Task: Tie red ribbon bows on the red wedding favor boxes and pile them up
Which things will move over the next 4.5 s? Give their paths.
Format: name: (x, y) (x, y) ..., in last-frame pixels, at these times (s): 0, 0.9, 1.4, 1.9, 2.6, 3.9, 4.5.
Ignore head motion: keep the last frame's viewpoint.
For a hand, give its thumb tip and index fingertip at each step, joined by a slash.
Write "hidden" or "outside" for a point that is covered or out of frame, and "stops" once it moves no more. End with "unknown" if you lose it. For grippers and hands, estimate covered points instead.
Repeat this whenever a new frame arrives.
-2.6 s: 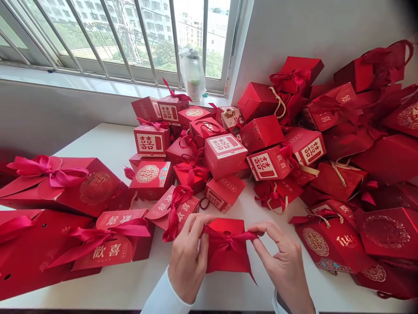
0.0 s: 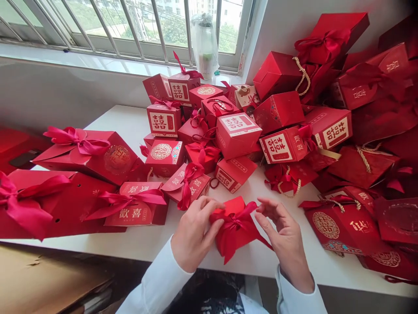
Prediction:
left hand: (219, 217)/(226, 210) (236, 220)/(236, 225) (235, 221)/(236, 227) (234, 211)/(235, 208) (239, 207)/(241, 213) (224, 208)/(226, 210) (214, 218)/(221, 219)
right hand: (260, 215)/(261, 203) (239, 260)/(225, 256) (230, 264)/(220, 264) (267, 216)/(261, 199) (250, 202)/(245, 200) (256, 207)/(253, 202) (255, 206)/(249, 204)

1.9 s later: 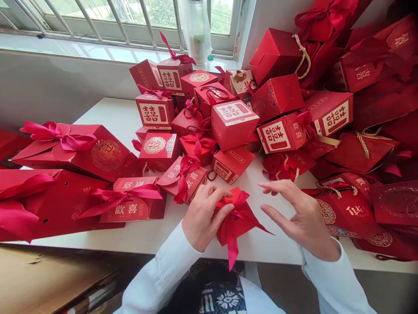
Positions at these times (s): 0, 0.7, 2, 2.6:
left hand: (231, 203)/(232, 200) (236, 199)/(238, 204) (221, 200)/(222, 202) (211, 210)/(218, 212)
right hand: (264, 206)/(258, 189) (248, 193)/(242, 191) (254, 197)/(250, 193) (253, 197)/(247, 195)

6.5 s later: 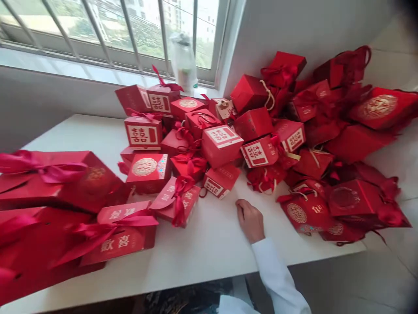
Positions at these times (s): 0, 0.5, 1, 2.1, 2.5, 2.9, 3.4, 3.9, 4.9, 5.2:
red favor box with ribbon and gold rope handles: (307, 214) (307, 214) (307, 214) (267, 230) (241, 224) (222, 229) (228, 222) (232, 228) (231, 233) (231, 234)
right hand: (242, 206)/(237, 205) (261, 208)/(255, 205) (310, 215)/(342, 215) (284, 236)/(284, 228) (250, 241)/(258, 222) (255, 230)/(247, 226) (271, 237)/(272, 246) (257, 223)/(255, 210) (256, 226)/(246, 224) (256, 231)/(245, 221)

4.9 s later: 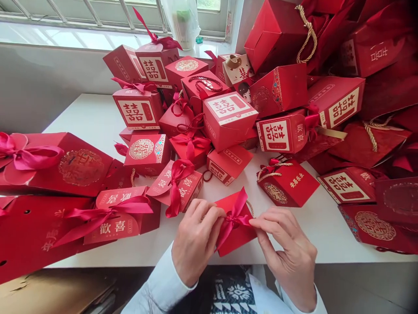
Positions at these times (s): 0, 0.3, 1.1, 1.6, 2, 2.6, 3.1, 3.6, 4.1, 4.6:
red favor box with ribbon and gold rope handles: (233, 223) (233, 225) (226, 229) (227, 229) (230, 228) (229, 231) (230, 231) (234, 225) (233, 223) (237, 222)
left hand: (220, 216)/(226, 220) (220, 215)/(225, 218) (205, 213)/(218, 209) (216, 225)/(229, 219) (225, 220)/(231, 222) (206, 218)/(217, 217) (204, 214)/(215, 212) (210, 205)/(222, 203) (210, 218)/(216, 208) (229, 214)/(234, 218)
right hand: (261, 224)/(248, 222) (261, 231)/(248, 219) (237, 239)/(223, 244) (234, 243)/(223, 246) (232, 247)/(221, 247) (252, 223)/(250, 217) (262, 229)/(260, 232) (270, 236)/(269, 243) (274, 220)/(271, 209) (272, 215)/(272, 210)

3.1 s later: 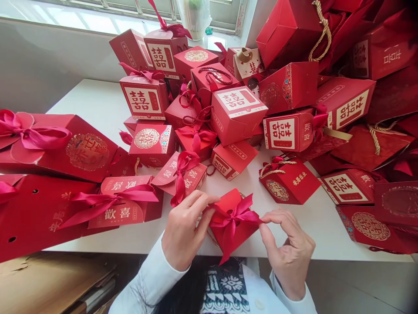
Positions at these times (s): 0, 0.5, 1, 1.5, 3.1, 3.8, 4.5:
red favor box with ribbon and gold rope handles: (233, 222) (238, 216) (239, 214) (241, 214) (239, 213) (238, 214) (239, 217)
left hand: (209, 205)/(220, 203) (215, 196)/(227, 194) (215, 209)/(222, 199) (233, 206)/(237, 210) (229, 203)/(232, 208) (222, 210)/(235, 214) (228, 234)/(242, 241)
right hand: (264, 221)/(263, 225) (273, 228)/(272, 235) (277, 214)/(274, 204) (275, 208)/(276, 204) outside (266, 212)/(264, 212) (281, 220)/(273, 216)

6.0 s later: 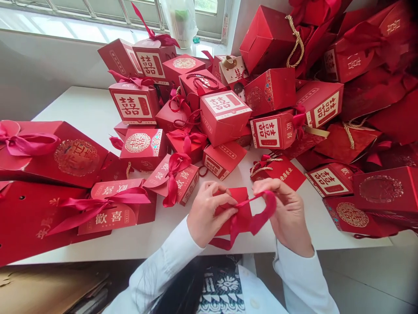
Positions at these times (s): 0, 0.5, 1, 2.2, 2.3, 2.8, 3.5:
red favor box with ribbon and gold rope handles: (234, 212) (241, 223) (237, 218) (230, 210) stops
left hand: (235, 207)/(238, 207) (242, 215)/(262, 214) (227, 241)/(219, 223) (207, 210)/(219, 208) (204, 209)/(217, 207) (212, 209)/(214, 202) (214, 205)/(207, 221)
right hand: (265, 191)/(261, 196) (300, 243)/(290, 221) (254, 209)/(253, 214) (259, 206)/(248, 210) (258, 207)/(247, 211) (248, 211)/(240, 201) (242, 200)/(247, 209)

